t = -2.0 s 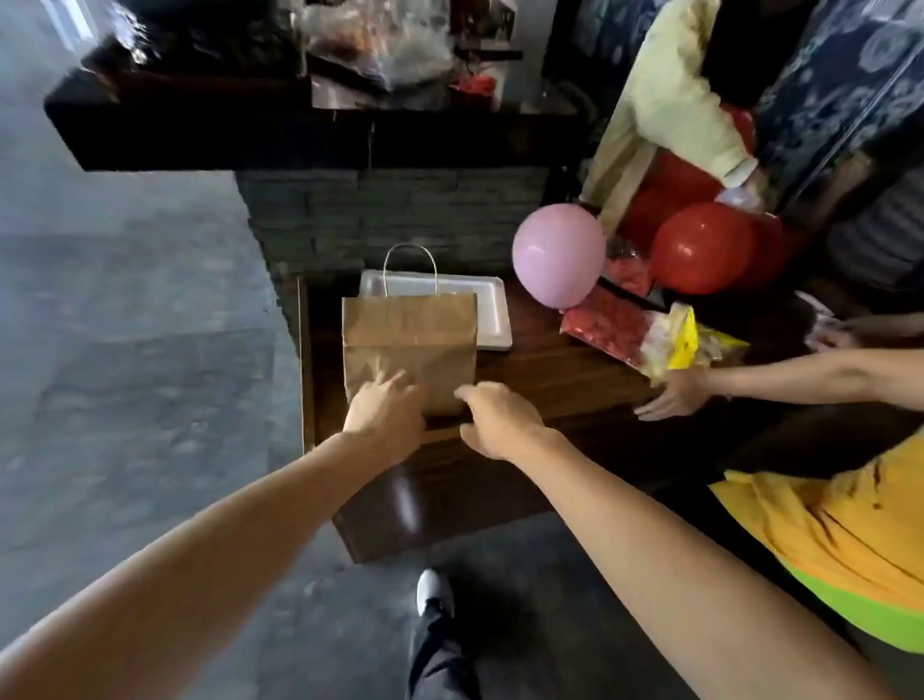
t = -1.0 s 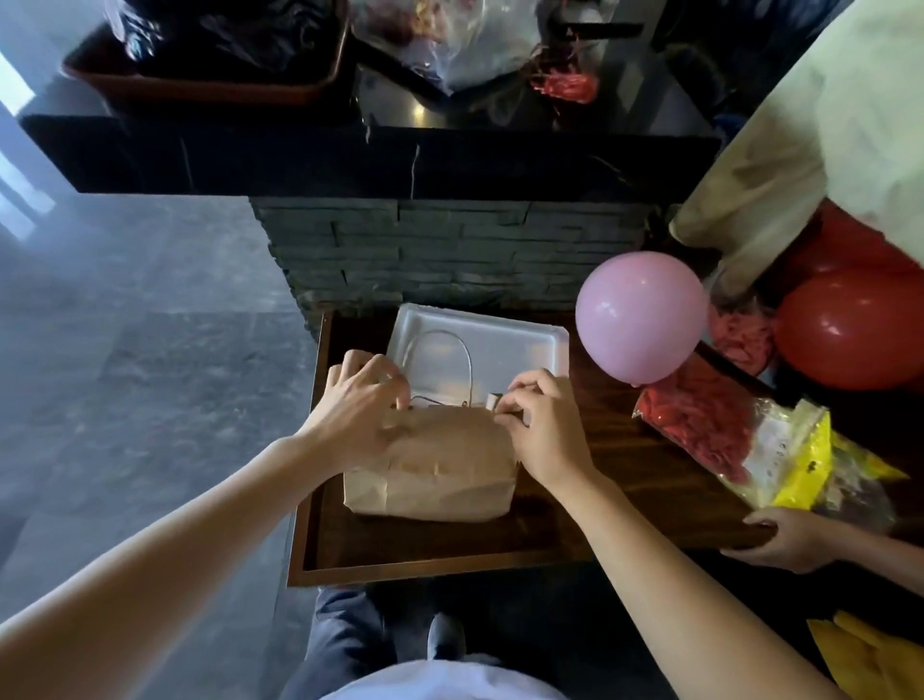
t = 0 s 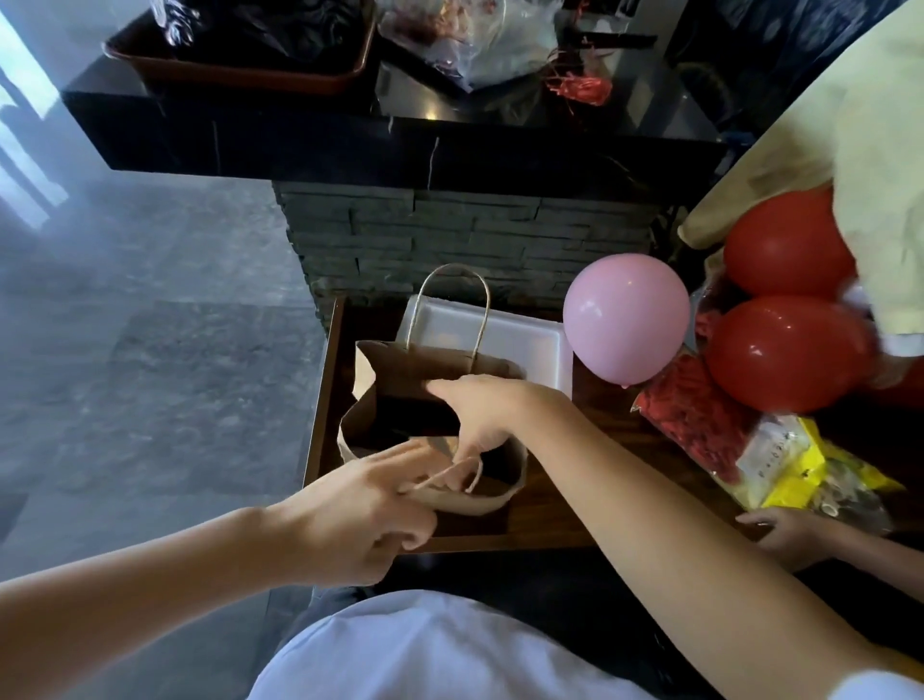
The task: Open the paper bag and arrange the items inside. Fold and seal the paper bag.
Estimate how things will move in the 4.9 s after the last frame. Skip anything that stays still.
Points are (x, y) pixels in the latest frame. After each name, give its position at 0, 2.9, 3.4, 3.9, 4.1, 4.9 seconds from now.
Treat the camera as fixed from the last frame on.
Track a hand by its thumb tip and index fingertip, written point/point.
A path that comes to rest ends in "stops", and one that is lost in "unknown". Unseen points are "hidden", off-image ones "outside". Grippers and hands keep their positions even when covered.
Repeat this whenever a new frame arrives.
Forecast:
brown paper bag: (432, 430) (423, 471) (435, 481) (424, 477) (424, 481) (432, 484)
small red box: hidden (444, 503) (477, 504) (440, 494) (437, 503) (438, 522)
small red box: hidden (397, 482) (445, 487) (387, 486) (399, 489) (390, 496)
left hand: (390, 510)/(399, 537) (435, 455)/(413, 464) (453, 457)/(444, 455) (418, 440)/(415, 449) (423, 440)/(420, 453) (408, 470)/(404, 477)
right hand: (450, 479)/(423, 376) (462, 506)/(461, 492) (716, 521)/(685, 538) (713, 508)/(689, 538) (710, 532)/(678, 556) (700, 506)/(673, 532)

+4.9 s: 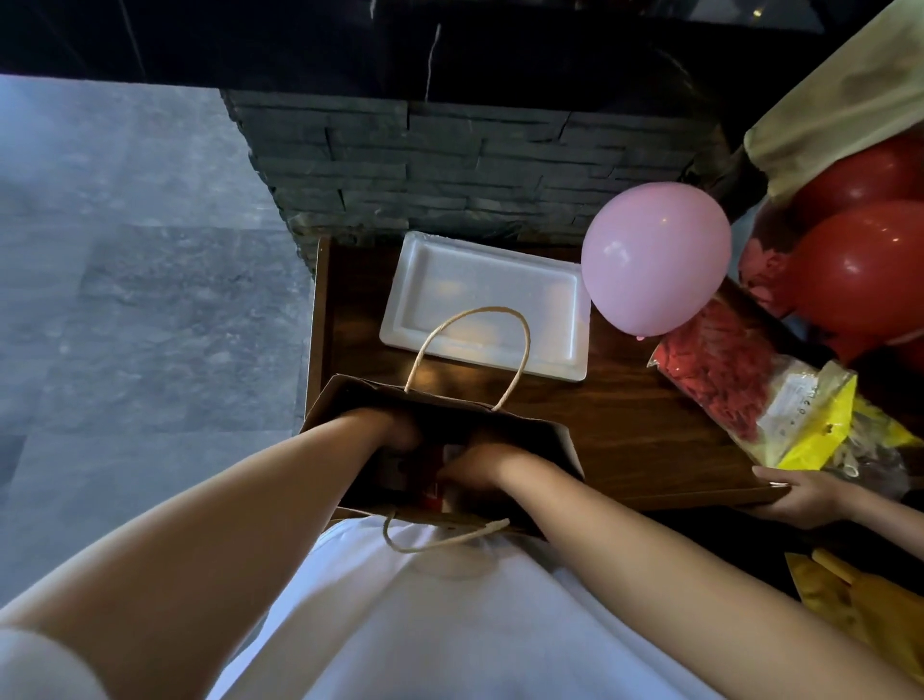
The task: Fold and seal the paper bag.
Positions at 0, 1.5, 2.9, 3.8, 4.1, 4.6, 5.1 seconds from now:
brown paper bag: (440, 459) (442, 453) (458, 433) (462, 434) (460, 439) (459, 446) (460, 448)
small red box: (445, 481) hidden (457, 469) (465, 474) (459, 476) (460, 474) (474, 467)
small red box: (396, 471) (444, 472) (484, 417) (497, 427) stops
left hand: (414, 448)/(409, 450) (412, 461)/(476, 417) (455, 413)/(469, 378) (439, 402)/(428, 403) (436, 407)/(427, 413) (462, 409)/(442, 430) (454, 397)/(433, 417)

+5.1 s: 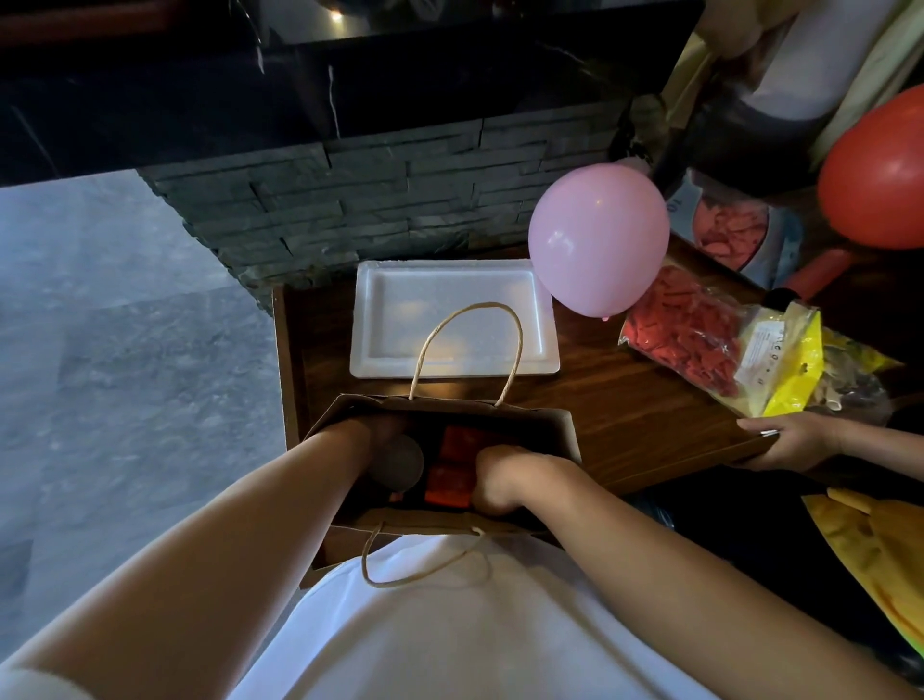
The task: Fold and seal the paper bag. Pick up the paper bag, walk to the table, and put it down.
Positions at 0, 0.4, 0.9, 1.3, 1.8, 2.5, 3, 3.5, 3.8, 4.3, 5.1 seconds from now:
brown paper bag: (445, 466) (440, 423) (440, 443) (439, 466) (438, 452) (436, 460) (438, 459) (431, 459) (434, 457) (440, 452) (445, 447)
left hand: (428, 417)/(415, 441) (385, 418)/(395, 424) (358, 510)/(378, 468) (366, 506)/(381, 470) (364, 477)/(361, 422) (427, 478)/(428, 454) (363, 466)/(368, 448) (391, 465)/(393, 449) (356, 463)/(358, 447) (375, 465)/(397, 432) (371, 486)/(381, 443)

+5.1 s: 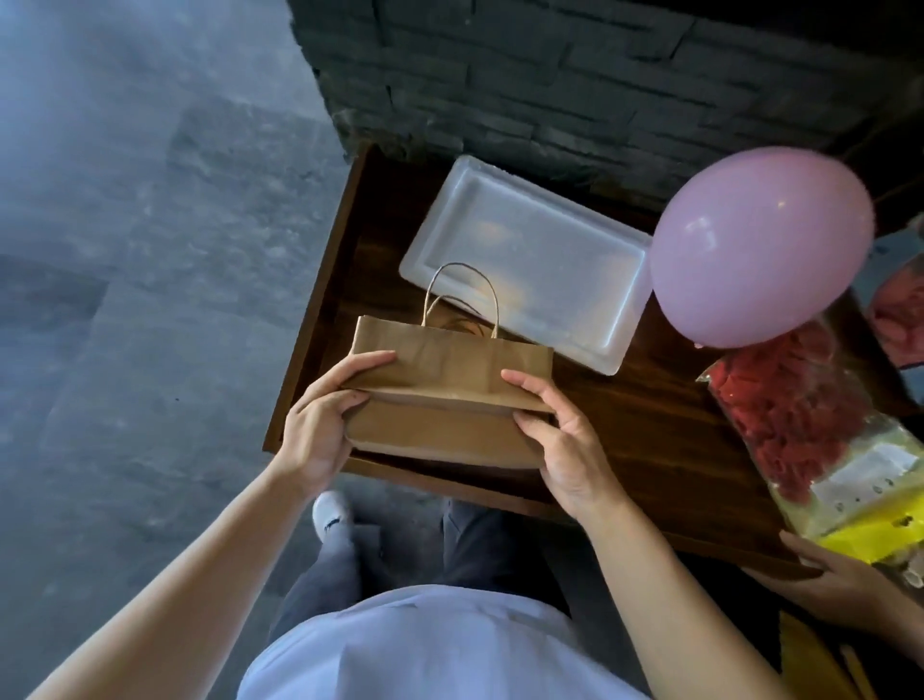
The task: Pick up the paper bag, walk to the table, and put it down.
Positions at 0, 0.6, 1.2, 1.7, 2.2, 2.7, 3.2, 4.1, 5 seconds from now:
brown paper bag: (449, 395) outside outside outside hidden hidden hidden hidden hidden
left hand: (358, 396)/(388, 359) outside outside unknown
right hand: (514, 411)/(505, 373) (6, 597)/outside outside unknown

